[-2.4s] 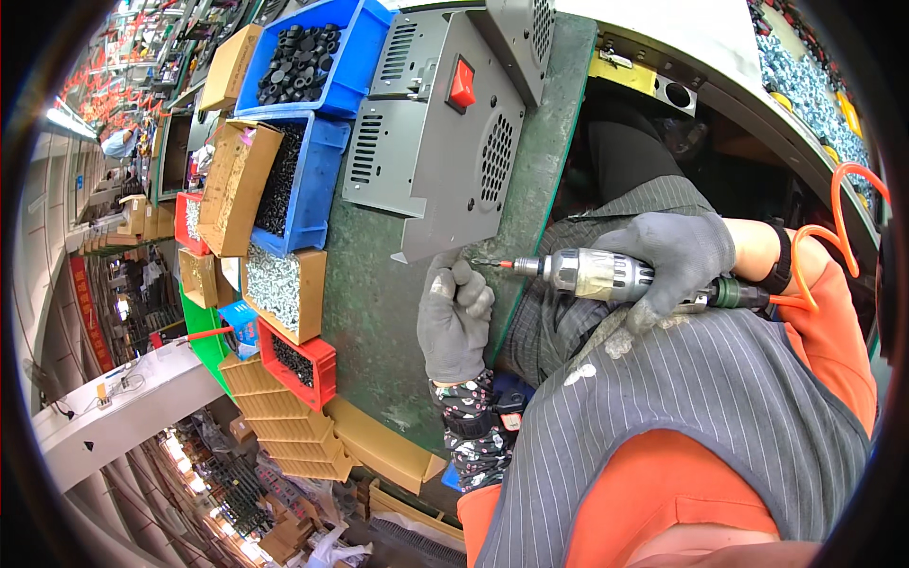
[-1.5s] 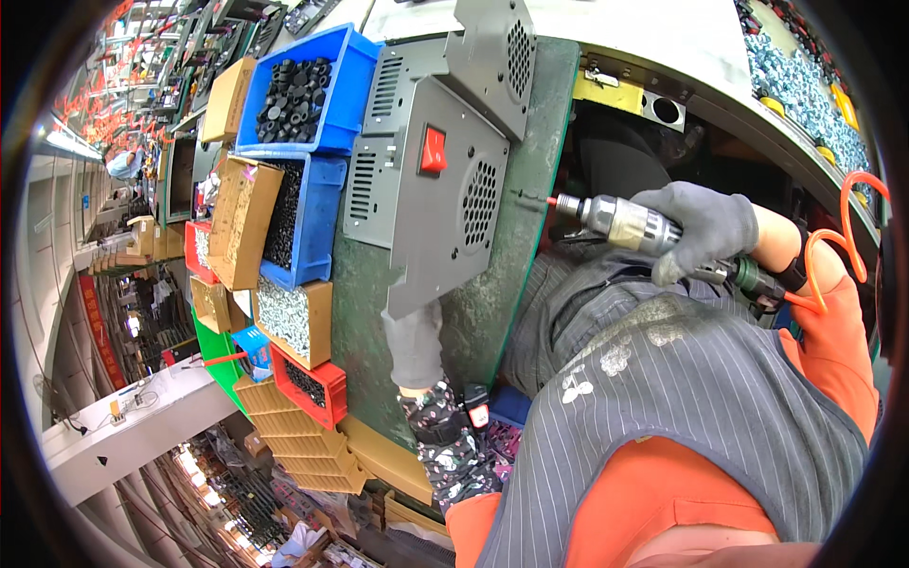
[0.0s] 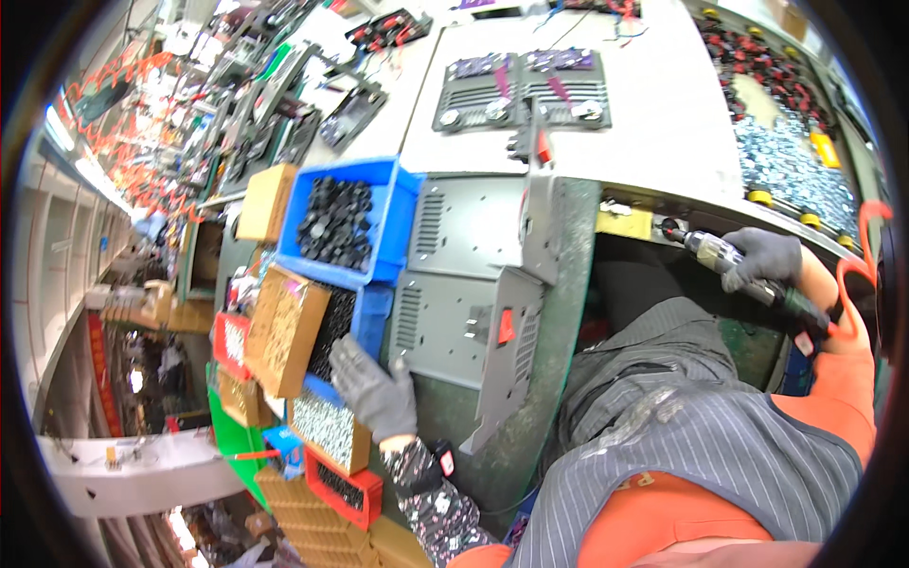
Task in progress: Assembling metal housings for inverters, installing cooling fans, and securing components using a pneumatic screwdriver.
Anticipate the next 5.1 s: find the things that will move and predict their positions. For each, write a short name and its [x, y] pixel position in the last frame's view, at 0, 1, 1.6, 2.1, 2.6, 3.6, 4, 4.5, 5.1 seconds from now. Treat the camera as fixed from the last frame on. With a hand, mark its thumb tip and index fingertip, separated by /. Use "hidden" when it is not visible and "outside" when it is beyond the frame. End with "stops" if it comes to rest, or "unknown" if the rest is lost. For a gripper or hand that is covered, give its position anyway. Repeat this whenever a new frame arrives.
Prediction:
pneumatic screwdriver with orange hose: [731, 264] [674, 206] [690, 198] stops
grey metal housing with fan and red switch: [476, 341] [472, 351] [433, 472] [442, 486] [443, 474] [448, 460] [444, 462] [449, 465] [447, 501]
grey metal housing with fan and red switch: [490, 224] [490, 224] [490, 224] [431, 238] [456, 309] [491, 284] stops
grey front panel with purple circuit board: [565, 89] [565, 89] [565, 89] [565, 89] [565, 89] [576, 91] [718, 105] [806, 83] [410, 399]
left hand: [396, 357]/[343, 337] [508, 398]/[475, 379] [364, 476]/[377, 474] [454, 510]/[428, 503] [460, 496]/[436, 492] [451, 499]/[434, 505] [451, 497]/[435, 509] [456, 493]/[431, 494] [463, 520]/[442, 526]
right hand: [729, 295]/[724, 269] [695, 179]/[679, 186] [609, 189]/[589, 169] [530, 166]/[496, 128] [448, 373]/[429, 350] [618, 99]/[624, 111] [754, 118]/[746, 120] [832, 124]/[818, 86] [446, 409]/[423, 380]

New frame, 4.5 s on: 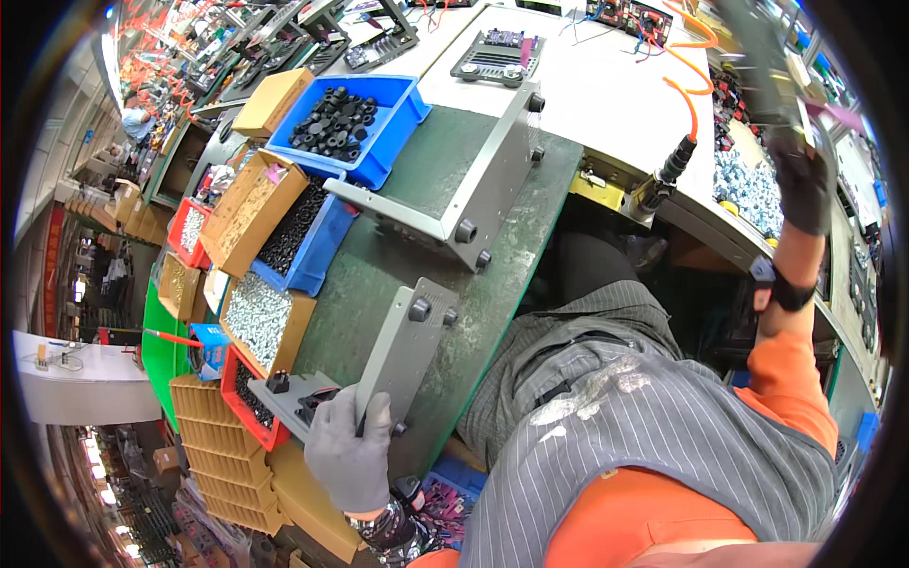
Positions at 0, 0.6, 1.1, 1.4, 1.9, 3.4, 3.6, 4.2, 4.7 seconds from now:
grey metal housing with fan and red switch: [381, 372] [371, 415] [373, 399] [366, 399] [368, 395] [372, 408] stops
grey metal housing with fan and red switch: [476, 185] [476, 185] [476, 185] [476, 185] [446, 209] [453, 205] [461, 207] [459, 213] [446, 223]
grey front panel with purple circuit board: [781, 99] [366, 275] [360, 286] [353, 284] stops
grey front panel with purple circuit board: [498, 57] [498, 57] [498, 57] [498, 57] [498, 57] [503, 64] [501, 77] [433, 113] [443, 118]
left hand: [385, 396]/[356, 395] [385, 436]/[359, 443] [382, 415]/[356, 424] [381, 415]/[356, 419] [382, 417]/[355, 418] [389, 273]/[367, 224] [431, 251]/[410, 196] [456, 259]/[437, 240] [266, 248]/[263, 197]
right hand: [801, 137]/[795, 110] [398, 292]/[382, 261] [369, 313]/[332, 271] [354, 317]/[313, 264] [478, 236]/[457, 201] [514, 45]/[524, 44] [505, 62]/[495, 31] [467, 120]/[426, 96] [526, 116]/[498, 117]

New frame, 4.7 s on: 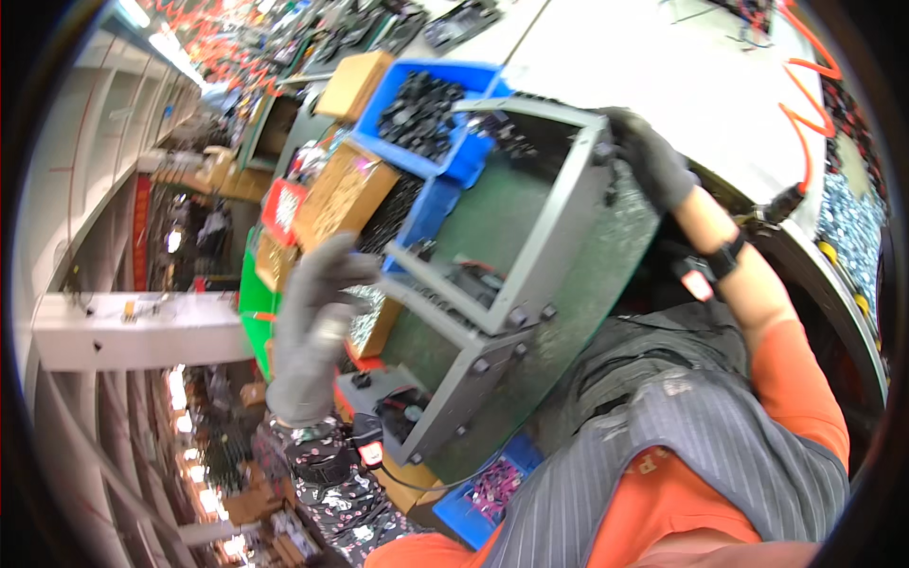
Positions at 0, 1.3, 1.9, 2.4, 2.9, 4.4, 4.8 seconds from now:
pneumatic screwdriver with orange hose: [773, 212] hidden hidden [750, 227] [724, 282] [732, 308] [746, 228]
left hand: [342, 314]/[340, 239] [343, 348]/[346, 342] [322, 360]/[324, 352] [295, 367]/[296, 352] [522, 382]/[533, 400] [589, 235]/[613, 249] [595, 205]/[576, 205]
right hand: [623, 118]/[594, 113] [748, 284]/[742, 281] [745, 238]/[739, 238] [758, 248]/[748, 246] [743, 328]/[722, 294] [724, 359]/[694, 309] [734, 279]/[718, 241]

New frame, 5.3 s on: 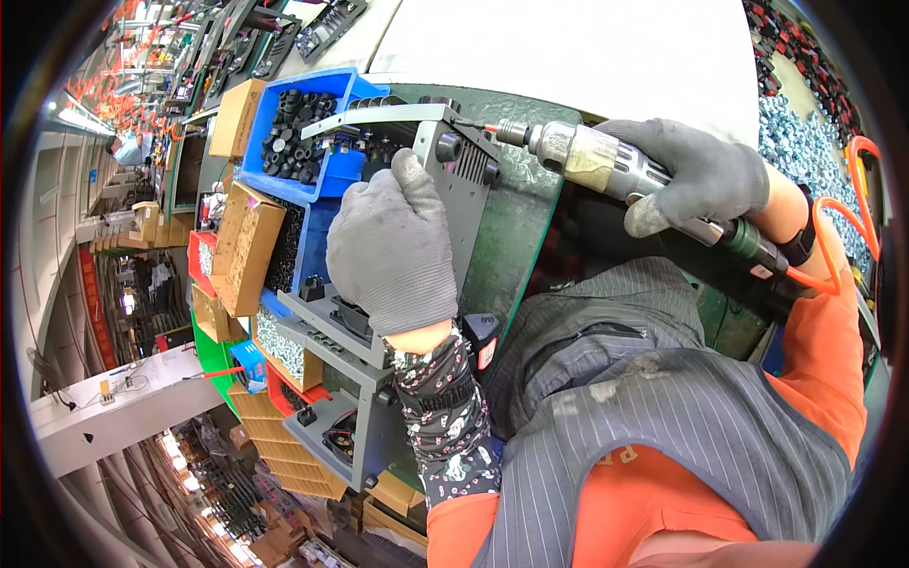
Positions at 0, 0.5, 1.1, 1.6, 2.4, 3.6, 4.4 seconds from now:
pneumatic screwdriver with orange hose: [632, 176] [656, 212] [648, 306] [628, 322] [647, 229] [641, 210] [650, 297]
grey front panel with purple circuit board: [376, 125] [398, 121] [399, 116] [399, 116] [395, 119] stops
left hand: [407, 156]/[397, 201] [424, 173]/[416, 207] [464, 267]/[491, 257] [464, 263]/[502, 270] [455, 204]/[414, 177] [474, 213]/[450, 216] [489, 285]/[505, 261]
right hand: [633, 231]/[594, 168] [660, 272]/[621, 194] [652, 357]/[611, 288] [632, 370]/[592, 308] [652, 278]/[614, 208] [632, 255]/[603, 185] [649, 348]/[612, 277]

